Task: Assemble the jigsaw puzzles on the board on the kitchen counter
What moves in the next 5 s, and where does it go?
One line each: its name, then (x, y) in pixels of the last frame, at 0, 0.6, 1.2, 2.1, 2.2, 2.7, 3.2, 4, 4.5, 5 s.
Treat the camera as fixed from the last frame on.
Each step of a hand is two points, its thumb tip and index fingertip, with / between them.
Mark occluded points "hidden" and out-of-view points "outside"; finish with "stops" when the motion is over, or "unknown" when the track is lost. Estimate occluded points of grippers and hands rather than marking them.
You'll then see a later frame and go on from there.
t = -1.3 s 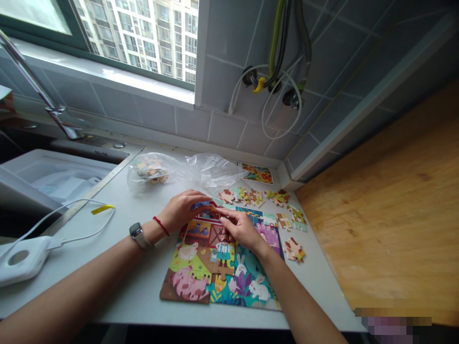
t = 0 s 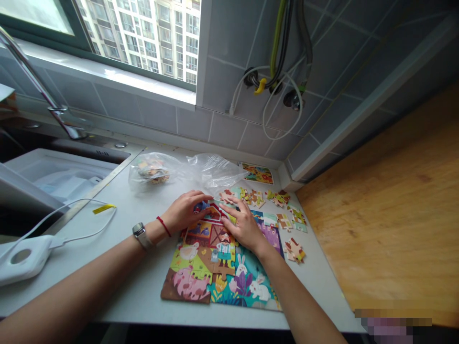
yellow-green puzzle piece: (298, 215) (298, 215) (298, 215) (298, 215) (298, 215) (298, 215) (298, 215) (298, 215) (298, 215) (288, 208)
left hand: (209, 209)/(213, 201) (210, 210)/(213, 208) (210, 211)/(212, 212) (207, 215)/(213, 215) (206, 215)/(213, 216) (209, 216)/(211, 202) (211, 211)/(212, 203) (199, 202)/(211, 199) (198, 201)/(210, 199) (206, 202)/(209, 203)
right hand: (223, 218)/(218, 205) (221, 221)/(215, 212) (221, 221)/(214, 213) (220, 224)/(213, 213) (220, 224)/(213, 214) (239, 207)/(235, 201) (230, 213)/(226, 207) (232, 210)/(228, 200) (245, 211)/(246, 199) (282, 205)/(286, 200)

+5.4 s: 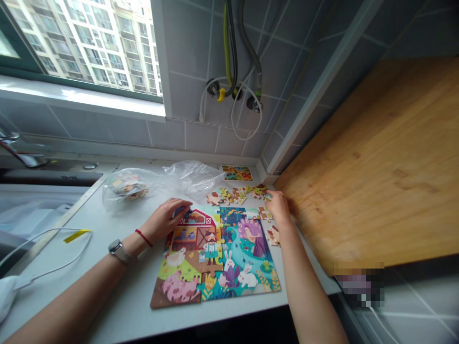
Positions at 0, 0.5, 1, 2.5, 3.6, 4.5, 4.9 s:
yellow-green puzzle piece: (268, 197) (250, 202) (250, 194) (261, 219) (257, 221) stops
left hand: (188, 209)/(192, 207) (188, 209)/(192, 207) (189, 210)/(193, 208) (256, 236)/(253, 227) (252, 229)/(252, 221) (253, 231)/(255, 222) (249, 229)/(253, 221)
right hand: (268, 199)/(265, 190) (243, 199)/(245, 194) (242, 197)/(242, 193) (251, 215)/(248, 210) (250, 216)/(249, 212) (272, 196)/(267, 191) (268, 202)/(266, 193)

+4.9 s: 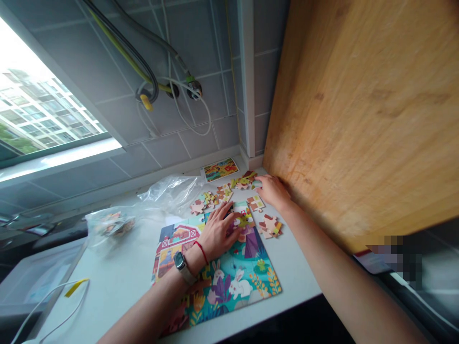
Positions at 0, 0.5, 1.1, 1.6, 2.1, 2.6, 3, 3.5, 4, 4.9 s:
pale green puzzle piece with red edge: (257, 184) (250, 180) (214, 211) (156, 230) (147, 237) (146, 242) (148, 243) (146, 240) (144, 238) (137, 242)
left hand: (238, 227)/(242, 217) (240, 226)/(238, 212) (205, 233)/(205, 208) (149, 239)/(167, 223) (154, 239)/(166, 225) (166, 232)/(168, 227) (167, 233)/(171, 228) (170, 236)/(173, 228) (159, 228)/(165, 228) (156, 224)/(164, 226)
right hand: (258, 188)/(254, 179) (249, 177)/(249, 174) (220, 208)/(224, 203) (164, 225)/(170, 219) (163, 227)/(162, 225) (170, 247)/(169, 236) (182, 258)/(175, 235) (184, 259)/(175, 236) (184, 258)/(178, 234) (185, 255)/(179, 236)

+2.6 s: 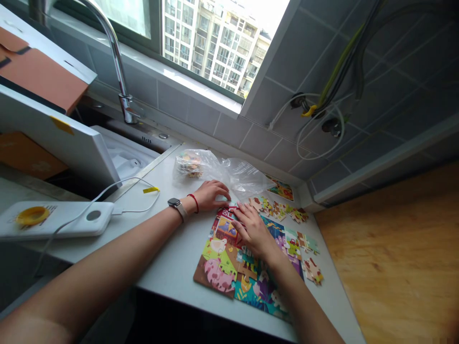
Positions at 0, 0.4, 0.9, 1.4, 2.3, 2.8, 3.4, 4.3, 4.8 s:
pale green puzzle piece with red edge: (224, 204) (227, 206) (230, 204) (234, 203) (234, 203) (234, 203) (234, 203) (234, 203) hidden
cream and brown cow puzzle piece: (255, 204) (255, 204) (255, 204) (255, 204) (255, 204) (255, 204) (255, 204) (262, 204) (268, 227)
left hand: (228, 204)/(229, 201) (227, 206)/(231, 204) (230, 210)/(232, 205) (226, 198)/(226, 200) (228, 193)/(225, 197) (226, 188)/(224, 191) (229, 192)/(227, 195) (234, 200)/(232, 205) (237, 205)/(233, 209)
right hand: (233, 221)/(230, 210) (237, 237)/(236, 214) (238, 239)/(236, 214) (240, 239)/(240, 216) (239, 236)/(237, 216) (240, 235)/(237, 216) (273, 213)/(269, 208) (258, 206)/(256, 198) (272, 233)/(265, 220)

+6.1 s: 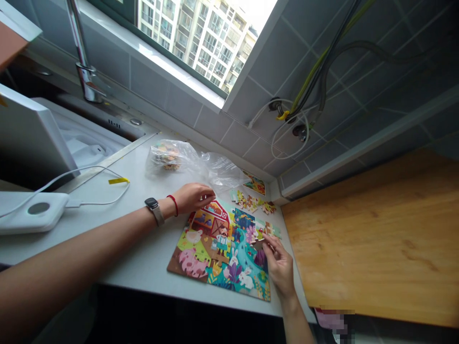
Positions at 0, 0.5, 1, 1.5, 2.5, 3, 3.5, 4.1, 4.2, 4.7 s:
cream and brown cow puzzle piece: (258, 238) (249, 269) (252, 260) (257, 263) (243, 241) (248, 246) (277, 252) stops
right hand: (264, 244)/(260, 235) (252, 260)/(252, 245) (251, 269)/(254, 248) (258, 271)/(258, 256) (243, 248)/(237, 242) (248, 253)/(244, 247) (276, 255)/(273, 250) (246, 206)/(243, 196) (243, 206)/(241, 196) (245, 206)/(248, 193)

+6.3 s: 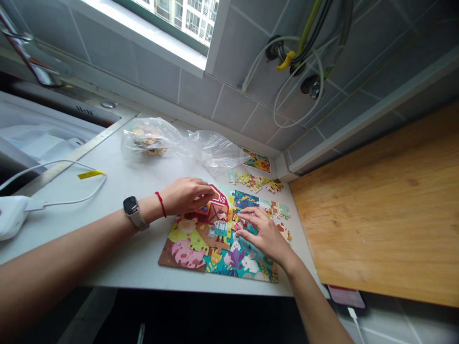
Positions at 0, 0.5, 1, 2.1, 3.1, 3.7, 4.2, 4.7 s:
mint and yellow puzzle piece: (235, 177) (235, 177) (235, 177) (235, 177) (233, 176) (246, 178) (257, 185) (253, 187)
left hand: (213, 197)/(212, 200) (213, 196)/(211, 199) (210, 191)/(209, 195) (208, 179)/(205, 182) (207, 179)/(206, 179) (205, 175)/(204, 179) (203, 171)/(200, 175) (201, 170)/(198, 175)
right hand: (237, 229)/(235, 216) (238, 234)/(233, 225) (247, 223)/(243, 216) (271, 221)/(261, 225) (228, 185)/(231, 174) (247, 179)/(245, 170) (266, 186)/(259, 184) (258, 189)/(255, 188)

